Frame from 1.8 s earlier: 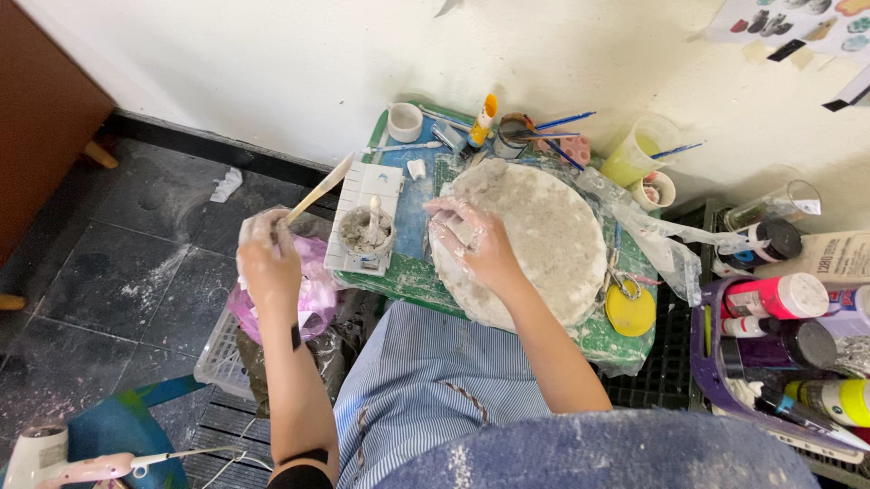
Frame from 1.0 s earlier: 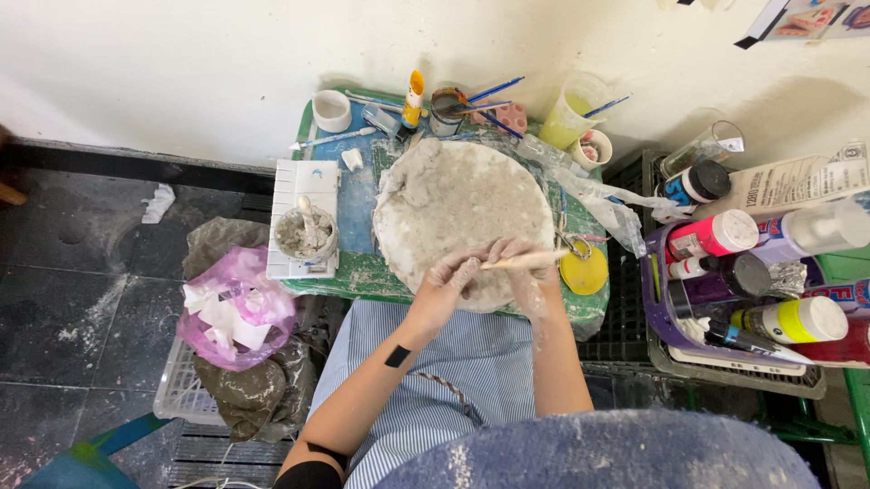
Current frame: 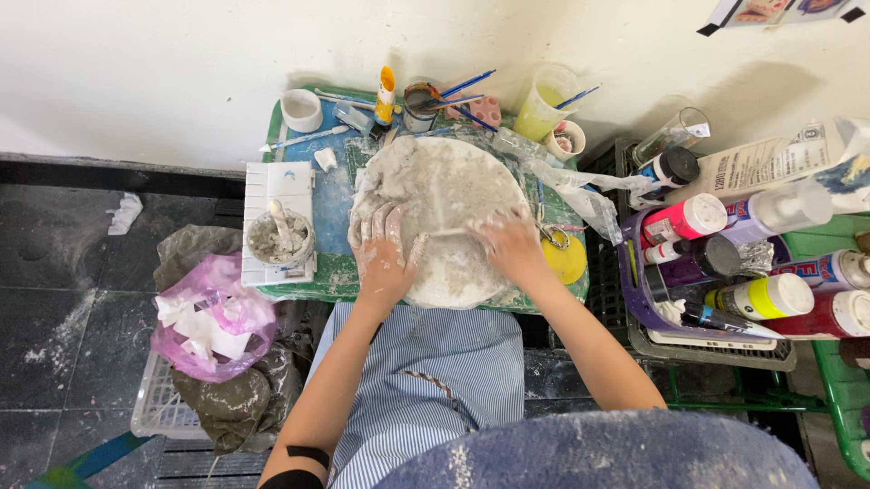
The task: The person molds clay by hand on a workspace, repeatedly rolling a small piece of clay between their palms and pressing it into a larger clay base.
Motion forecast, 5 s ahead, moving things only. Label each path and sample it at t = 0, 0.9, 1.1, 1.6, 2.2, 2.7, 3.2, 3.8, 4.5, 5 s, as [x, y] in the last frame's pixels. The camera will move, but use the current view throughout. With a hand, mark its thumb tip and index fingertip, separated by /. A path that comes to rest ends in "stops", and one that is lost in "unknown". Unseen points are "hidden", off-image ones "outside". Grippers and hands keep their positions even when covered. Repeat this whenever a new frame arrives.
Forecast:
wooden clay modeling tool: [465, 231] [471, 241] [501, 204] [450, 195] [470, 159] [506, 176] [483, 227] [480, 198] [491, 205] [501, 160]
left hand: [423, 239]/[399, 206] [411, 243]/[400, 205] [409, 245]/[398, 207] [409, 244]/[392, 206] [412, 243]/[391, 204] [413, 246]/[401, 208] [413, 245]/[396, 209] [415, 243]/[400, 208] [415, 241]/[397, 206] [408, 254]/[395, 215]
right hand: [489, 243]/[469, 224] [498, 257]/[477, 239] [501, 228]/[481, 207] [472, 206]/[454, 193] [484, 170]/[470, 159] [517, 200]/[502, 179] [504, 242]/[483, 223] [499, 209]/[479, 191] [505, 220]/[491, 203] [515, 170]/[504, 154]

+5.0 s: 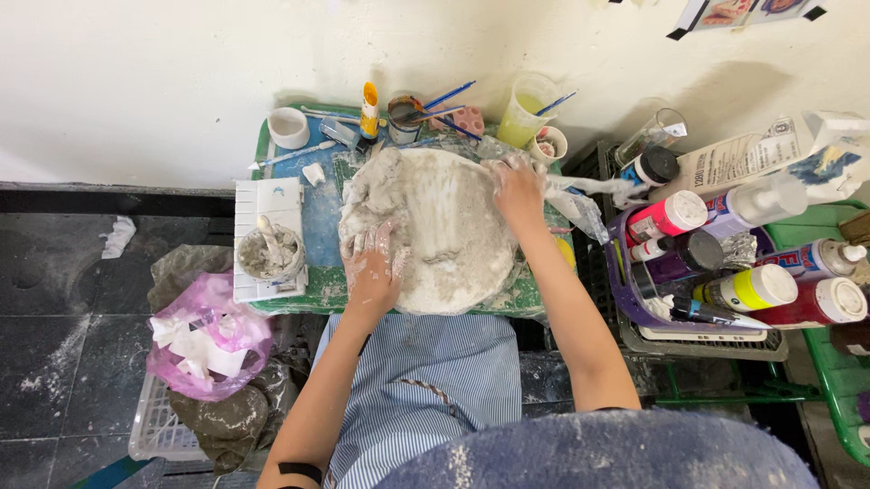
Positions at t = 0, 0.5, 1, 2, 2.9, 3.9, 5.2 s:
wooden clay modeling tool: [484, 168] [487, 217] [469, 240] [496, 182] [493, 194] [478, 240] [505, 226]
left hand: [399, 265]/[384, 227] [401, 268]/[386, 237] [399, 279]/[391, 258] [402, 281]/[391, 249] [402, 273]/[391, 247] [402, 273]/[387, 242] [407, 271]/[388, 238]
right hand: [498, 177]/[486, 163] [490, 227]/[483, 213] [482, 252]/[466, 236] [502, 185]/[499, 176] [504, 204]/[495, 188] [483, 249]/[475, 233] [506, 229]/[505, 223]

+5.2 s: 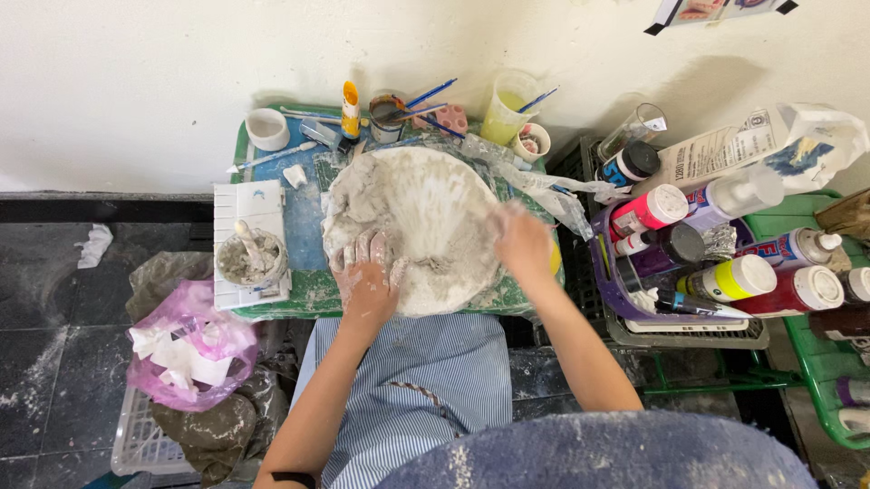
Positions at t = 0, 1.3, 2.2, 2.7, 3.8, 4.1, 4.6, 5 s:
wooden clay modeling tool: [495, 221] [466, 272] [499, 242] [494, 253] [439, 278] [426, 286] [426, 229] [366, 192]
left hand: [397, 269]/[376, 236] [394, 273]/[375, 247] [405, 268]/[386, 232] [420, 272]/[392, 236] [404, 294]/[366, 228] [348, 269]/[372, 232] [357, 252]/[323, 219] [376, 222]/[318, 162]
right hand: [496, 224]/[495, 218] [476, 280]/[473, 266] [506, 252]/[506, 238] [499, 259]/[500, 248] [449, 284]/[442, 266] [432, 293]/[426, 274] [435, 244]/[431, 225] [394, 211]/[381, 196]

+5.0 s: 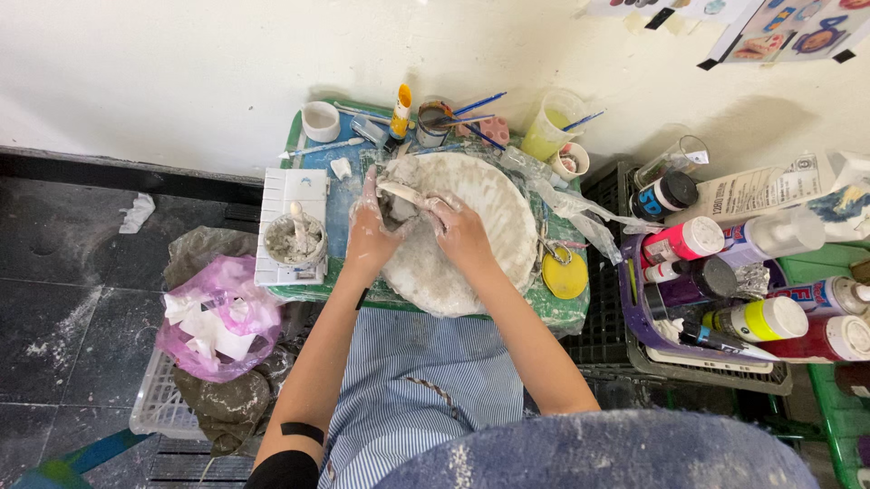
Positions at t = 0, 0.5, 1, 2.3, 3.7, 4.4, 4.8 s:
wooden clay modeling tool: [411, 196] [431, 206] [457, 214] [512, 267] [474, 274] [530, 223] [487, 176]
large gray clay lump: [396, 201] [407, 204] [407, 181] [452, 219] [460, 221] [455, 222] [451, 225]
left hand: [416, 225]/[370, 163] [418, 223]/[403, 173] [407, 217]/[377, 170] [435, 260]/[442, 217] [458, 255]/[452, 239] [460, 242]/[451, 203] [447, 242]/[449, 204]
right hand: [434, 217]/[425, 201] [444, 229]/[438, 216] [478, 230]/[459, 210] [508, 275]/[503, 259] [478, 288]/[474, 276] [524, 223]/[529, 212] [486, 184]/[484, 172]

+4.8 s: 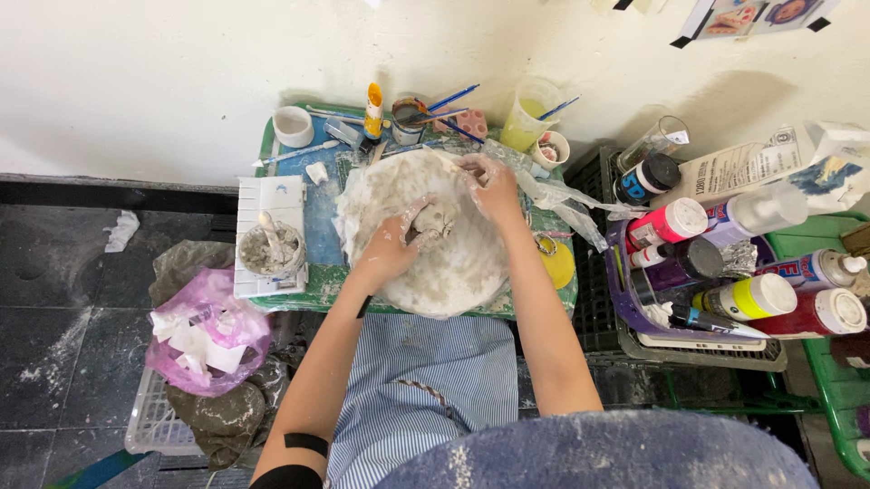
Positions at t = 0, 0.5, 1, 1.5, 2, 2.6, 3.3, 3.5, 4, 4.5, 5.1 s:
large gray clay lump: [431, 221] [413, 233] [423, 188] [493, 189] [462, 239] [466, 240] [462, 236] [474, 244] [466, 225] [473, 217] [486, 213]
left hand: [428, 239]/[427, 200] [389, 239]/[379, 213] [407, 248]/[380, 212] [404, 240]/[373, 208] [398, 238]/[380, 206] [393, 243]/[376, 209] [398, 251]/[381, 219] [405, 256]/[386, 227] [407, 255]/[388, 226] [412, 258]/[393, 231] [427, 249]/[403, 219]
right hand: [465, 177]/[462, 165] [408, 259]/[406, 217] [419, 192]/[415, 172] [518, 166]/[501, 181] [452, 238]/[438, 211] [446, 257]/[457, 227] [450, 227]/[469, 199] [521, 216]/[517, 182] [446, 231]/[451, 202] [457, 217]/[474, 198] [481, 203]/[487, 202]

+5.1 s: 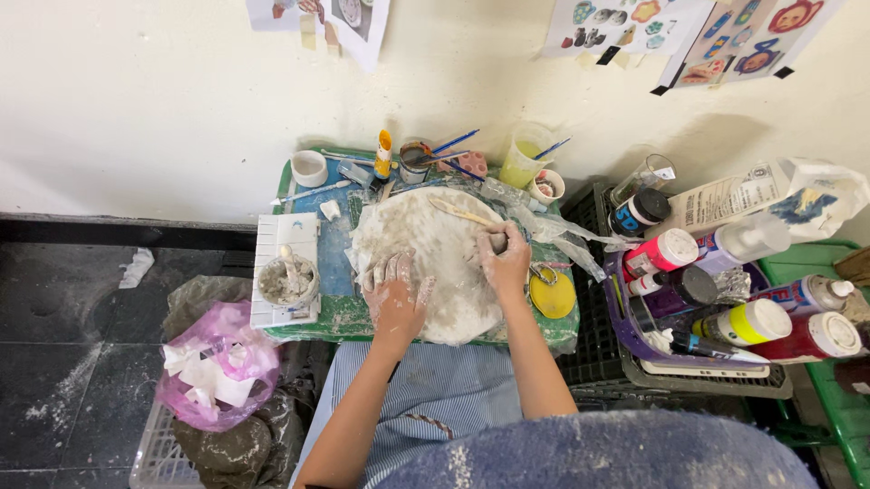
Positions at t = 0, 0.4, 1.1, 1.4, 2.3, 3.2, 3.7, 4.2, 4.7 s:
large gray clay lump: [487, 246] [517, 248] [425, 282] [426, 288] [408, 275] [406, 221] [417, 214] stops
small gray clay piece: hidden hidden hidden hidden [441, 293] [476, 280] [462, 284] [438, 299] [435, 289]
left hand: [431, 279]/[409, 251] [433, 283]/[418, 252] [427, 278]/[424, 258] [430, 277]/[425, 261] [410, 267]/[408, 247] [423, 260]/[411, 228] [446, 309]/[436, 264] [435, 321]/[428, 280] [431, 311]/[422, 279]
right hand: [482, 236]/[488, 236] [555, 236]/[544, 224] [434, 280]/[438, 264] [449, 269]/[440, 269] [432, 292]/[437, 279] [465, 275]/[466, 259] [464, 282]/[459, 266] [445, 291]/[446, 282] [434, 291]/[433, 270]

